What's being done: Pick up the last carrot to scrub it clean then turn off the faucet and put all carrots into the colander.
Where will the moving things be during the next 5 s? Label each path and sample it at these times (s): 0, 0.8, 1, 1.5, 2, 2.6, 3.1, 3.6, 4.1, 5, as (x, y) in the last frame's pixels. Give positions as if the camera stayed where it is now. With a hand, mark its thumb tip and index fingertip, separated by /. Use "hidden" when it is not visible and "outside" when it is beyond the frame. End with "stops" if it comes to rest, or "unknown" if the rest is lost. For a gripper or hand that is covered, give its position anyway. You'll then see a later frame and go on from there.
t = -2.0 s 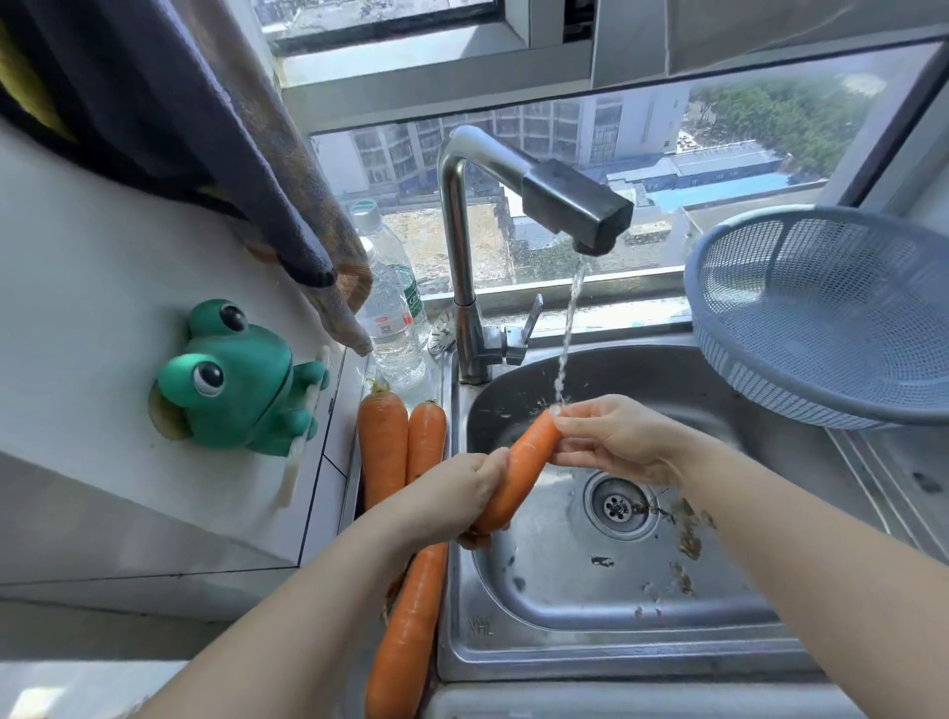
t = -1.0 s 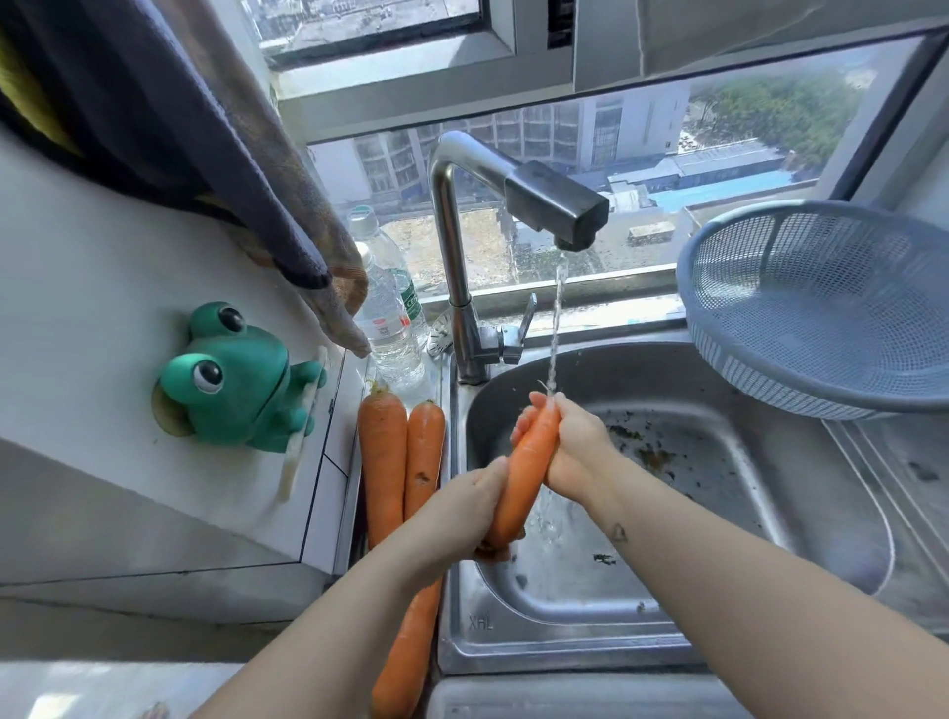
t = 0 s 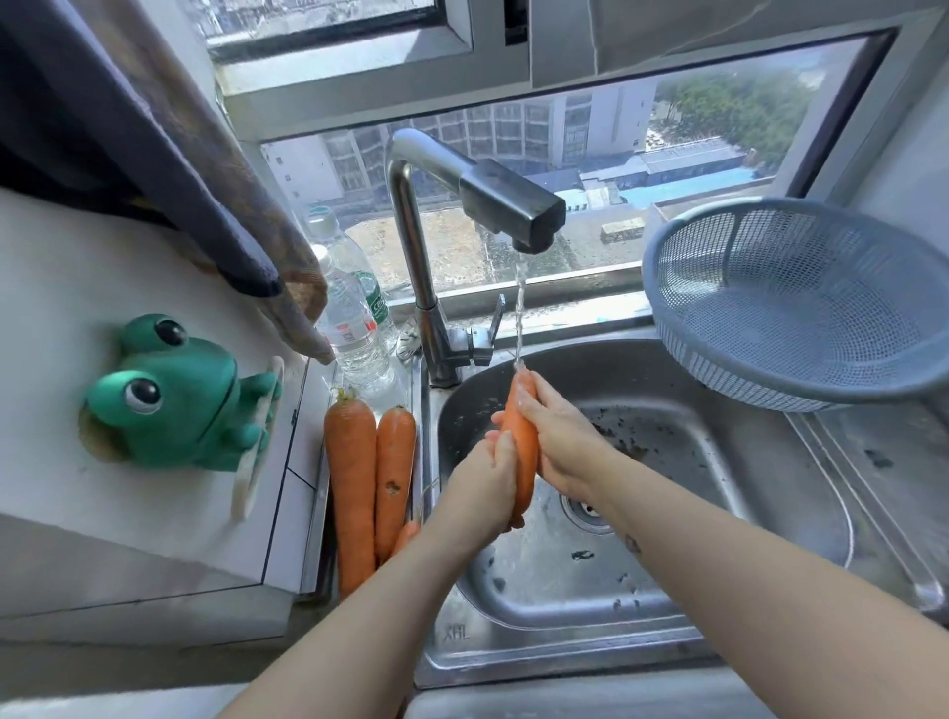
orange carrot with a thin root tail: (520, 446) (516, 443) (519, 446) (524, 444) (554, 429) (545, 428) (545, 417) (548, 416) (542, 400) (530, 432)
left hand: (503, 425)/(529, 462) (502, 418)/(528, 459) (513, 420)/(541, 462) (532, 439)/(540, 428) (543, 423)/(570, 415) (539, 442)/(545, 413) (535, 426)/(542, 401) (533, 416)/(547, 397) (534, 407)/(533, 395) (542, 414)/(547, 440)
right hand: (511, 396)/(517, 373) (500, 409)/(494, 400) (518, 375)/(507, 399) (546, 376)/(542, 384) (585, 374)/(578, 384) (585, 382)/(575, 387) (592, 377)/(582, 382) (590, 377)/(585, 379) (575, 361)/(579, 364) (532, 362)/(530, 367)

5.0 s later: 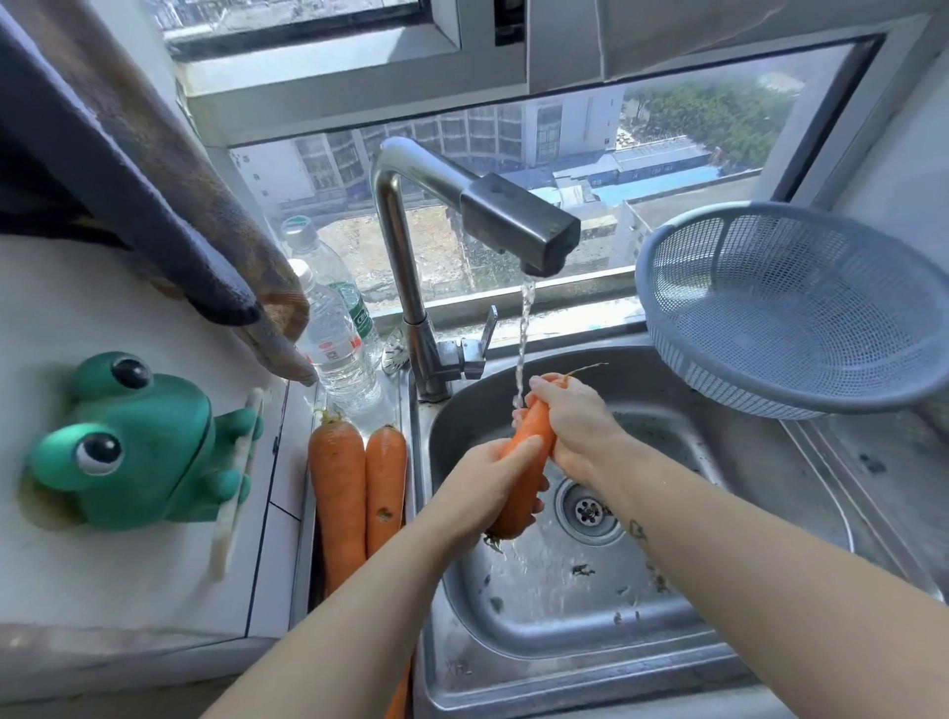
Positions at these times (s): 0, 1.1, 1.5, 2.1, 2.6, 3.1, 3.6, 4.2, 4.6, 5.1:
orange carrot with a thin root tail: (531, 454) (514, 441) (522, 439) (520, 428) (523, 425) (523, 435) (518, 444) (513, 474) (508, 507) (508, 512)
left hand: (544, 436)/(550, 462) (542, 472)/(544, 457) (542, 473)/(552, 458) (541, 465)/(546, 451) (549, 466)/(551, 448) (543, 472)/(547, 457) (541, 483)/(544, 465) (543, 513)/(544, 493) (536, 548)/(526, 521) (539, 551)/(525, 529)
right hand: (530, 378)/(527, 383) (514, 438)/(498, 406) (512, 432)/(509, 417) (514, 425)/(507, 404) (525, 426)/(513, 395) (510, 421)/(507, 402) (510, 393)/(502, 409) (490, 420)/(500, 409) (513, 416)/(496, 441) (505, 433)/(493, 438)

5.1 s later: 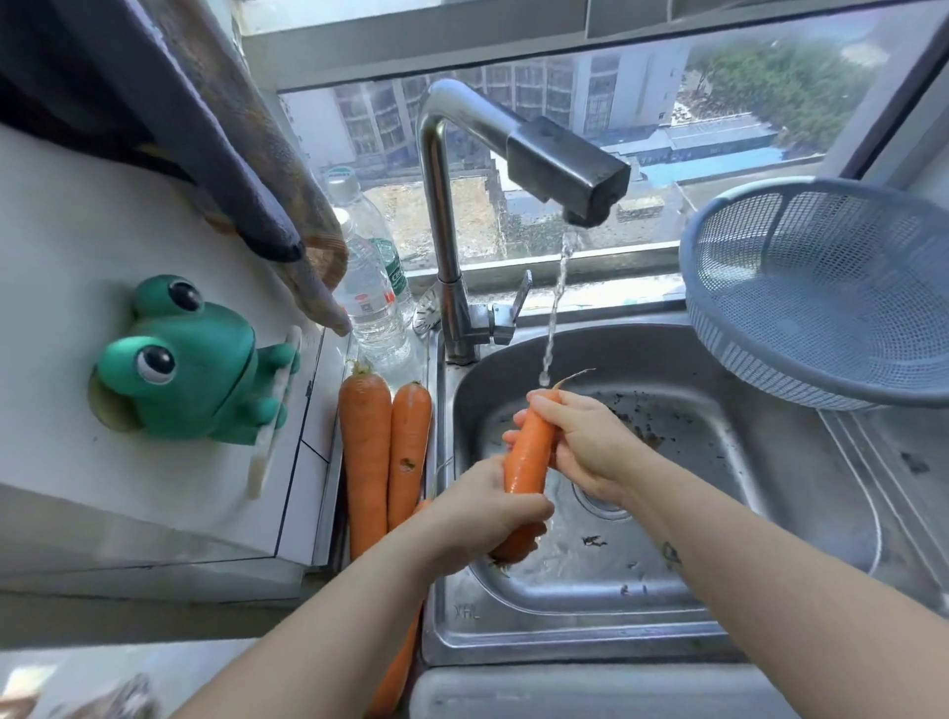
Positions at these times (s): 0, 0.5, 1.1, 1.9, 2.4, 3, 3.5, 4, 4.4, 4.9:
orange carrot with a thin root tail: (526, 471) (513, 464) (531, 460) (534, 411) (541, 404) (531, 424) (519, 433) (522, 459) (500, 458) (494, 464)
left hand: (554, 510)/(542, 489) (538, 504)/(532, 479) (543, 497)/(527, 466) (522, 403)/(539, 429) (504, 401)/(521, 426) (500, 412)/(528, 432) (490, 425)/(509, 436) (502, 450)/(521, 457) (473, 450)/(498, 457) (461, 463)/(488, 486)
right hand: (530, 396)/(518, 400) (530, 402)/(514, 399) (535, 381)/(527, 395) (550, 353)/(546, 368) (531, 380)/(556, 364) (513, 396)/(569, 360) (536, 377)/(525, 377) (557, 377)/(534, 398) (524, 382)/(512, 384) (526, 387)/(510, 379)

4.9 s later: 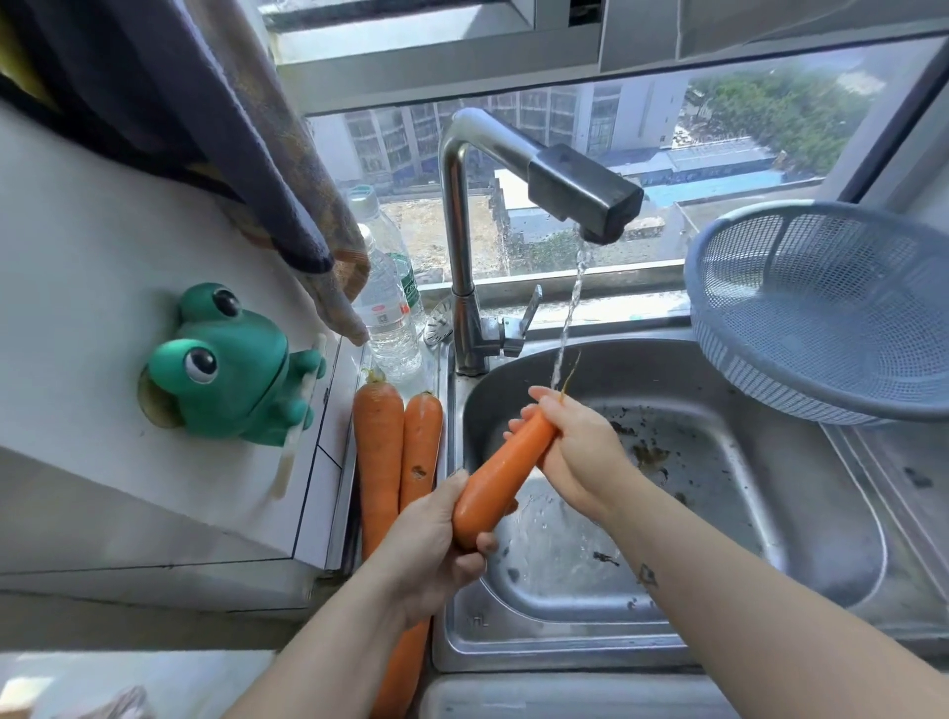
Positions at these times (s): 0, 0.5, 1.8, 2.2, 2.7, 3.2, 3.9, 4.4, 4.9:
orange carrot with a thin root tail: (506, 471) (488, 507) (522, 451) (517, 438) (593, 402) (621, 409) (606, 413) (580, 400) (533, 433)
left hand: (474, 470)/(500, 493) (448, 505)/(475, 531) (501, 457)/(536, 486) (497, 444)/(534, 468) (546, 385)/(563, 393) (575, 371)/(589, 371) (548, 369)/(568, 370) (539, 375)/(540, 379) (524, 404)/(549, 473)
right hand: (537, 397)/(522, 389) (540, 385)/(506, 397) (556, 386)/(544, 387) (551, 376)/(540, 376) (617, 367)/(641, 372) (641, 390)/(642, 402) (631, 396)/(647, 408) (619, 371)/(615, 383) (524, 380)/(544, 360)

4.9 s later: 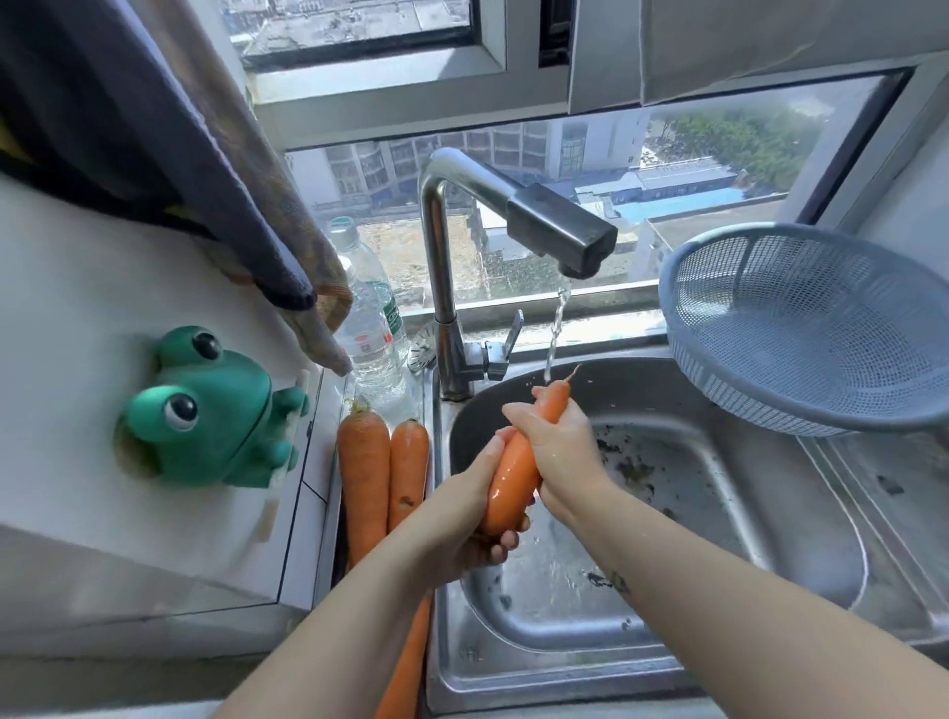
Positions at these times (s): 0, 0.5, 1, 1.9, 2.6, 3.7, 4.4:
orange carrot with a thin root tail: (520, 460) (518, 489) (486, 511) (584, 408) (598, 418) (594, 454) (590, 451)
left hand: (510, 431)/(538, 499) (508, 470)/(507, 536) (477, 485)/(489, 554) (513, 410)/(546, 426) (576, 401)/(572, 368) (540, 377)/(579, 395) (544, 379)/(566, 379)
right hand: (509, 407)/(528, 385) (542, 398)/(523, 420) (567, 374)/(518, 393) (646, 370)/(650, 369) (649, 431)/(627, 467) (566, 475)/(572, 461) (544, 463)/(560, 427)

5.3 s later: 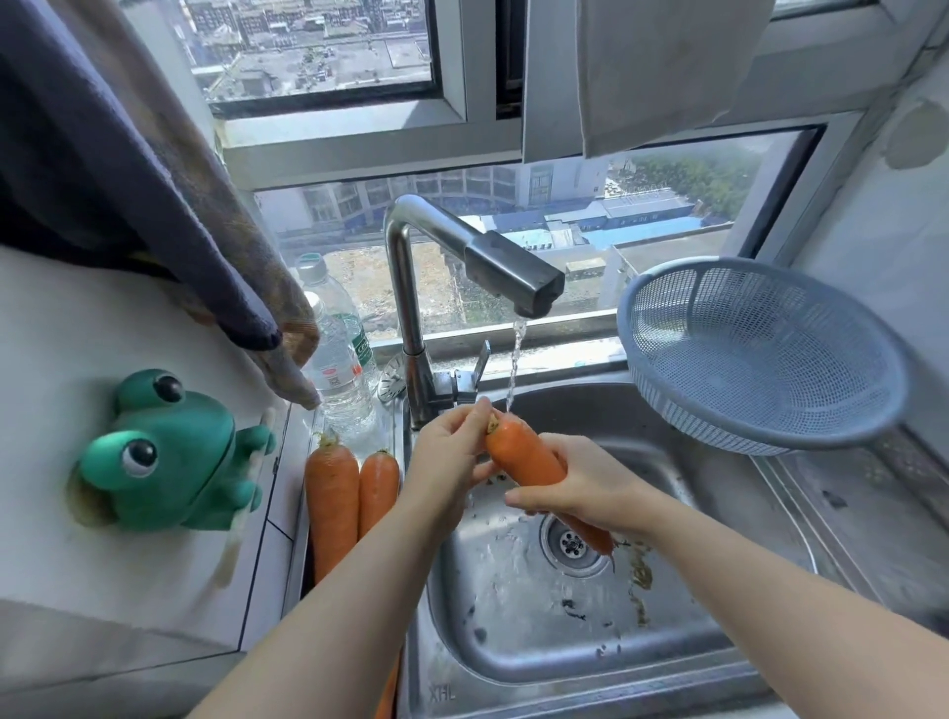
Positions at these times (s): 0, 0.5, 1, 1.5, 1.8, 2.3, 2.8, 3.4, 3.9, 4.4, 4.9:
orange carrot with a thin root tail: (546, 479) (551, 500) (532, 471) (532, 543) (333, 645) (272, 698) (313, 627) (359, 547) stops
chrome faucet lever: (480, 363) (480, 363) (480, 363) (480, 363) (480, 363) (480, 363) (480, 363) (480, 363) (473, 361) (458, 357) (467, 364)
left hand: (490, 394)/(510, 413) (506, 397)/(513, 401) (475, 427)/(491, 437) (489, 520)/(492, 485) (408, 532)/(403, 480) (365, 626)/(341, 549) (409, 545)/(410, 530) (523, 431)/(534, 432) (451, 443)/(461, 434) (402, 442)/(411, 432) (369, 518)/(342, 478)
right hand: (502, 498)/(513, 476) (506, 453)/(492, 459) (514, 416)/(499, 430) (516, 503)/(529, 470) (399, 520)/(419, 474) (339, 586)/(376, 548) (433, 500)/(428, 523) (522, 373)/(507, 380) (503, 315)/(478, 338) (484, 294)/(453, 337) (501, 494)/(490, 500)

